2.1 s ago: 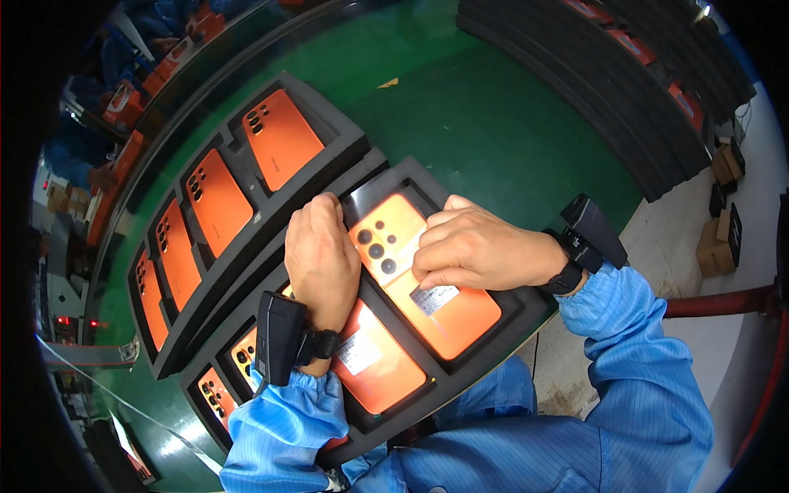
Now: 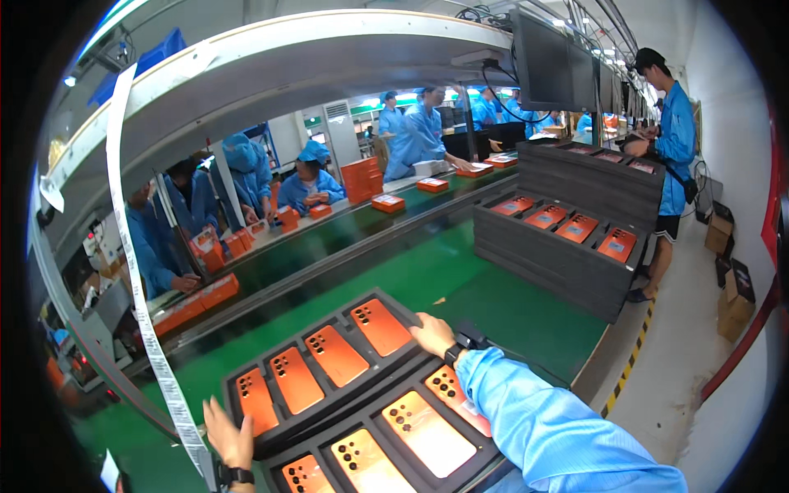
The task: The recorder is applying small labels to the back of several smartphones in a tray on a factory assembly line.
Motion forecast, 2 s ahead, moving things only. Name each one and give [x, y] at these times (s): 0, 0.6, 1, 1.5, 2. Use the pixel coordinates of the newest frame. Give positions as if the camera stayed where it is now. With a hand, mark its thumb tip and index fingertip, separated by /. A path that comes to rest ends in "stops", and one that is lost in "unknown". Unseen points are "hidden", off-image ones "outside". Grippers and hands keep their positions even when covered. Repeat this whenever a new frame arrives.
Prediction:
black foam tray with four orange phones: [320, 367] [318, 389] [393, 448] [391, 457] [402, 444]
left hand: [261, 422]/[228, 402] [225, 466]/[233, 467] outside outside outside
right hand: [408, 324]/[414, 306] [447, 315]/[438, 305] [532, 371]/[527, 355] [517, 394]/[512, 376] [516, 378]/[510, 363]

